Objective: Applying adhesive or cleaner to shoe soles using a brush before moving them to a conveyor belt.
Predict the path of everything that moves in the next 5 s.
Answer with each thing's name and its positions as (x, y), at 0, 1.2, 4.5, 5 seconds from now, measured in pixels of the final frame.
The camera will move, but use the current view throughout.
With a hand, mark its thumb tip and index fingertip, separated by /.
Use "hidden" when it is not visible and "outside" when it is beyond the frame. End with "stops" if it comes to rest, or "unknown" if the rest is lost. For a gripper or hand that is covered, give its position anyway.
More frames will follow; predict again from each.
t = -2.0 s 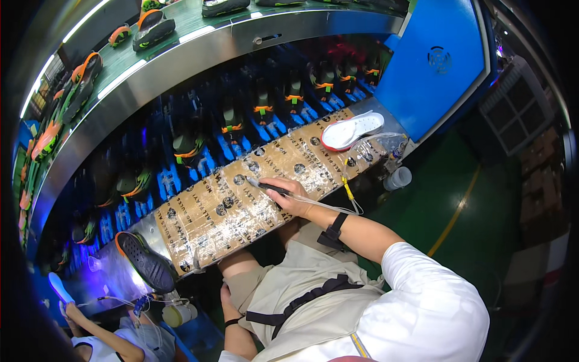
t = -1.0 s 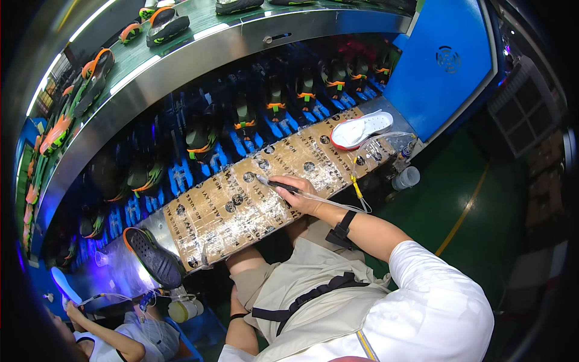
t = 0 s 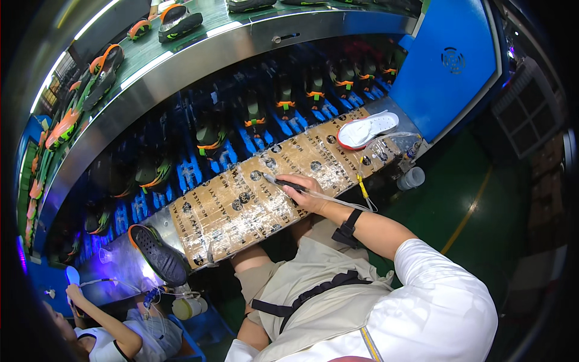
black glue brush with feed tube: (287, 184) (288, 176) (293, 172) (296, 168)
right hand: (285, 188)/(279, 177) (286, 180)/(280, 170) (292, 176)/(287, 166) (294, 172)/(288, 162)

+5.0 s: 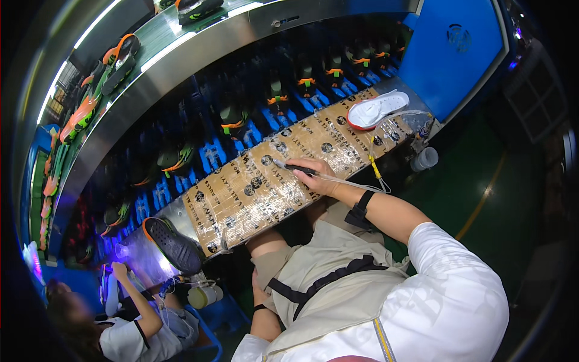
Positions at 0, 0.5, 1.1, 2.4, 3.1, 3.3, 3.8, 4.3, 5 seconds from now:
black glue brush with feed tube: (297, 168) (302, 169) (307, 191) (308, 190) (314, 180) (311, 180) (253, 197) (273, 229) (238, 212)
black sole with orange and green rim: (83, 111) (83, 111) (83, 111) (123, 109) (152, 183) (195, 232) (233, 243) (222, 237) (227, 243)
right hand: (295, 173)/(289, 163) (300, 173)/(293, 164) (305, 194)/(299, 184) (307, 193)/(303, 183) (307, 181)/(304, 178) (304, 182)/(300, 178) (246, 199)/(243, 197) (272, 237)/(266, 229) (238, 209)/(231, 202)

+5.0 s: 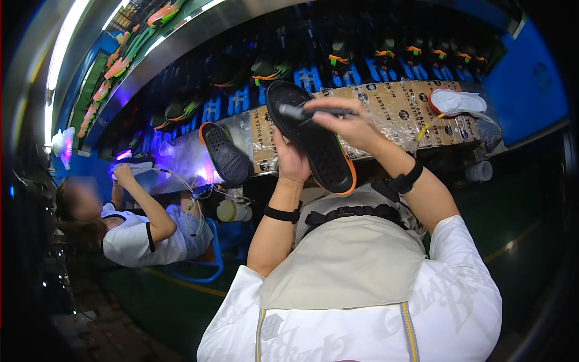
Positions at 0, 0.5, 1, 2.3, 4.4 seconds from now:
black glue brush with feed tube: (317, 112) (317, 128) (319, 161) (331, 146) (303, 111)
black sole with orange and green rim: (312, 138) (285, 130) (253, 113) (319, 89) (304, 130)
left hand: (272, 124)/(305, 110) (247, 122)/(273, 100) (209, 117)/(257, 82) (303, 46)/(327, 68) (281, 142)/(307, 124)
right hand: (319, 108)/(311, 100) (315, 137)/(307, 123) (321, 176)/(304, 165) (328, 153)/(312, 145) (302, 113)/(296, 97)

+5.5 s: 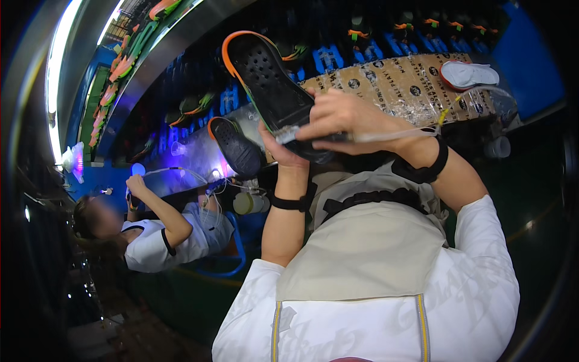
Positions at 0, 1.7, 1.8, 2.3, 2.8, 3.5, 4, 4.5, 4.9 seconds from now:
black glue brush with feed tube: (312, 136) (355, 72) (360, 59) (337, 114) (368, 101) (375, 113) (372, 115) (373, 112) (382, 100)
black sole with orange and green rim: (276, 95) (313, 118) (315, 122) (299, 118) (261, 125) (224, 147) stops
black sole with orange and green rim: hidden hidden hidden hidden hidden outside outside (160, 23) (240, 94)
left hand: (255, 121)/(287, 92) (286, 114)/(325, 104) (288, 120)/(328, 111) (273, 123)/(301, 108) (252, 136)/(267, 120) (193, 106)/(186, 100) (173, 13)/outside (165, 24)/(146, 30) (238, 93)/(253, 76)
right hand: (319, 148)/(301, 139) (349, 80)/(341, 74) (348, 67)/(344, 61) (335, 121)/(325, 118) (365, 102)/(359, 96) (377, 115)/(373, 110) (375, 117)/(371, 110) (371, 115)/(368, 110) (381, 98)/(376, 93)

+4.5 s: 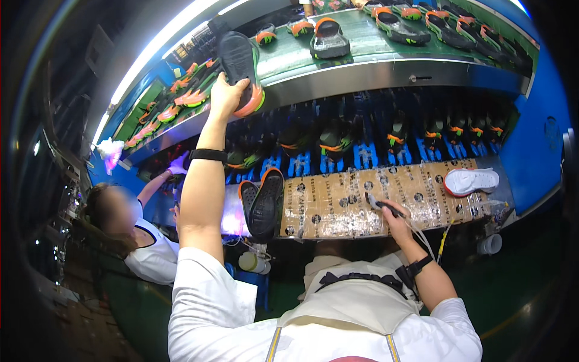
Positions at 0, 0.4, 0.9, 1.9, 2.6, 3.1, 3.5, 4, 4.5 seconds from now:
black glue brush with feed tube: (385, 206) (394, 198) (349, 185) (351, 186) (329, 236) (333, 223) (345, 231) (344, 226) (385, 196)
black sole with orange and green rim: (241, 74) (289, 167) (342, 216) (336, 214) (298, 189) (285, 168) (332, 164) (344, 170) (305, 215)
left hand: (244, 78)/(225, 73) (287, 165)/(302, 155) (307, 200)/(344, 193) (309, 196)/(340, 191) (269, 180)/(312, 167) (242, 161)/(303, 143) (301, 133)/(337, 135) (334, 133)/(353, 156) (266, 206)/(308, 205)
right hand: (383, 209)/(382, 204) (394, 197)/(391, 192) (344, 185)/(340, 180) (347, 193)/(343, 180) (328, 246)/(318, 235) (334, 234)/(325, 220) (343, 237)/(330, 226) (343, 228)/(328, 219) (380, 196)/(377, 192)

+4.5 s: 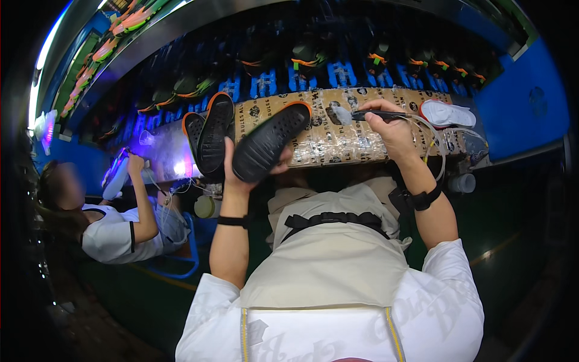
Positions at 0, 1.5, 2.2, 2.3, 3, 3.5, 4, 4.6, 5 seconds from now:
black glue brush with feed tube: (369, 115) (304, 105) (308, 107) (302, 125) (310, 170) (282, 152) (295, 139) (304, 168) (326, 187)
black sole with orange and green rim: (271, 141) (298, 127) (288, 121) (287, 115) (260, 96) (259, 98) (259, 98) (258, 88) (305, 97)
left hand: (224, 136)/(273, 128) (268, 138)/(308, 122) (259, 133)/(290, 114) (257, 132)/(286, 114) (234, 110)/(283, 89) (234, 128)/(274, 105) (230, 121)/(261, 100) (212, 102)/(279, 78) (264, 90)/(294, 83)
right hand: (364, 115)/(360, 110) (301, 111)/(295, 96) (301, 115)/(293, 100) (297, 132)/(285, 120) (310, 181)/(292, 170) (279, 161)/(267, 150) (288, 159)/(276, 144) (305, 178)/(294, 159) (323, 194)/(307, 185)

